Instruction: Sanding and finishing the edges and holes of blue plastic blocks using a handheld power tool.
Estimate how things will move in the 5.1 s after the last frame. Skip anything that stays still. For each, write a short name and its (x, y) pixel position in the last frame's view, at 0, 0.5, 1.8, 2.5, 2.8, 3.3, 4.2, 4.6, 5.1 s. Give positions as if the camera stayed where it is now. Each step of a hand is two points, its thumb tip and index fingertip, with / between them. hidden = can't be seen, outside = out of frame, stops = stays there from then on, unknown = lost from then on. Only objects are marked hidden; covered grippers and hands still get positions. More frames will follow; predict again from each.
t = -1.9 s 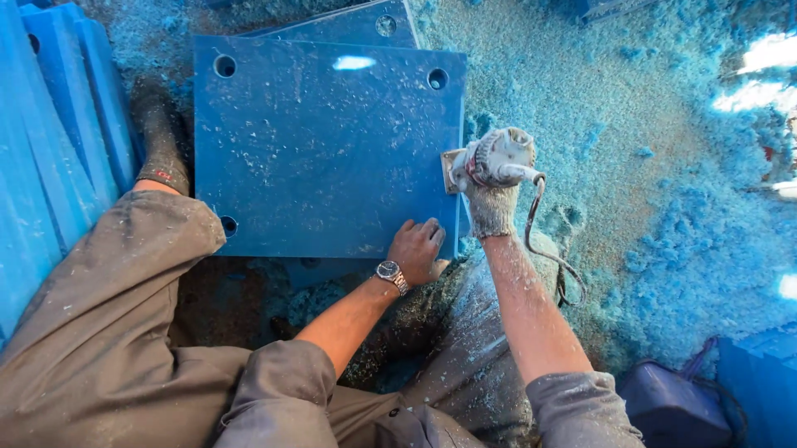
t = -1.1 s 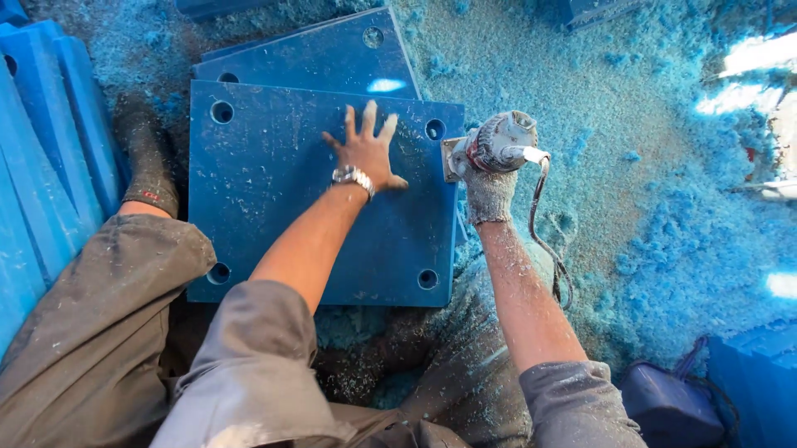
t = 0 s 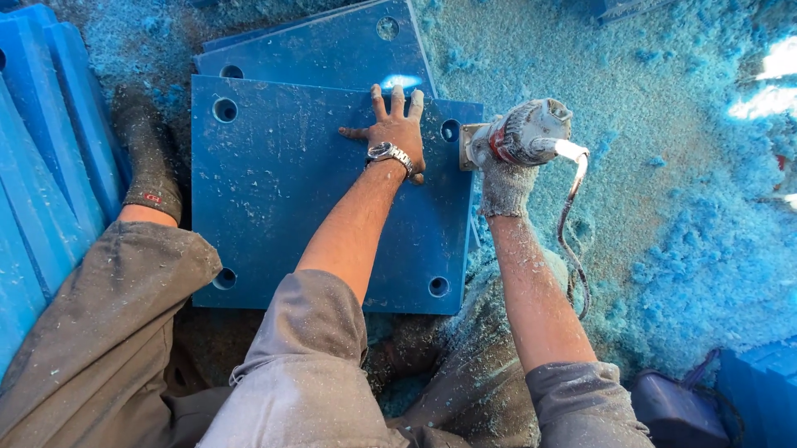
handheld corded trim router: (522, 134) (523, 127) (524, 105) (525, 97) (525, 91) (525, 82) (527, 69) (530, 66) (534, 65)
right hand: (478, 145)/(505, 122) (479, 137)/(508, 117) (481, 118)/(512, 99) (481, 106)/(509, 92) (480, 104)/(513, 86) (481, 96)/(515, 80) (480, 87)/(512, 69) (481, 86)/(513, 67) (487, 85)/(518, 64)

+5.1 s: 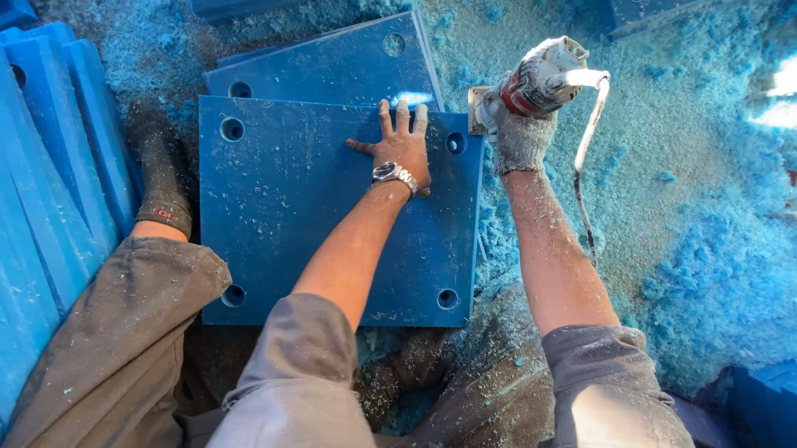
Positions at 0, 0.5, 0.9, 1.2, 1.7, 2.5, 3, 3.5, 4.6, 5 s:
handheld corded trim router: (536, 82) (595, 231) (612, 286) (617, 302) (638, 327) (553, 306) (530, 306) (497, 278) stops
blue plastic plate with four corner holes: (340, 215) (331, 221) (325, 214) (341, 208) (375, 201) (352, 192) (330, 175) (342, 173) (338, 169) (336, 170)
left hand: (427, 194)/(425, 107) (475, 208)/(456, 152) (465, 216)/(452, 160) (480, 264)/(483, 203) (490, 295)/(507, 241) (425, 341)/(418, 314) (432, 288)/(438, 266) (433, 297)/(430, 248) (459, 298)/(451, 254) (461, 297)/(451, 253)
right hand: (489, 101)/(519, 80) (565, 219)/(587, 201) (590, 286)/(622, 259) (592, 306)/(631, 273) (606, 329)/(657, 300) (517, 311)/(556, 270) (522, 293)/(537, 261) (489, 273)/(494, 250) (467, 282)/(482, 272) (471, 282)/(486, 264)

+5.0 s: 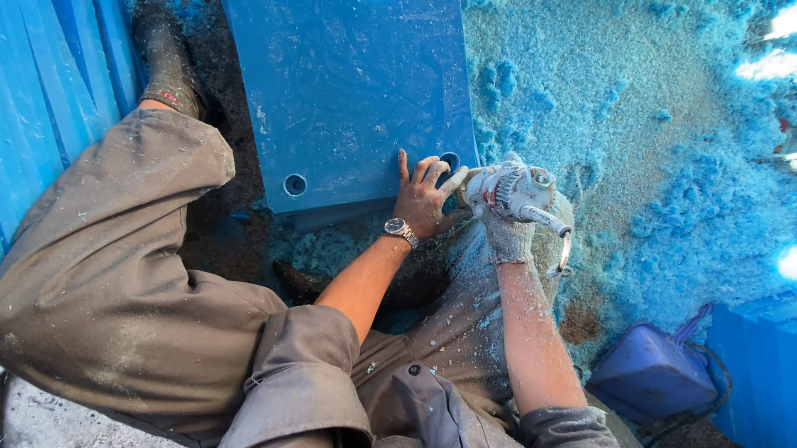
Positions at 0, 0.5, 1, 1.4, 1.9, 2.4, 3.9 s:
handheld corded trim router: (511, 192) (511, 190) (513, 191) (509, 188) (506, 183) (505, 179) (505, 162)
left hand: (470, 214)/(464, 170) (469, 213)/(464, 170) (471, 212)/(452, 164) (472, 210)/(443, 174) stops
right hand: (482, 195)/(499, 176) (511, 174)/(501, 177) (504, 184)/(502, 181) (489, 189)/(498, 179) (472, 199)/(493, 179) (470, 192)/(490, 172) (469, 175)/(492, 150)

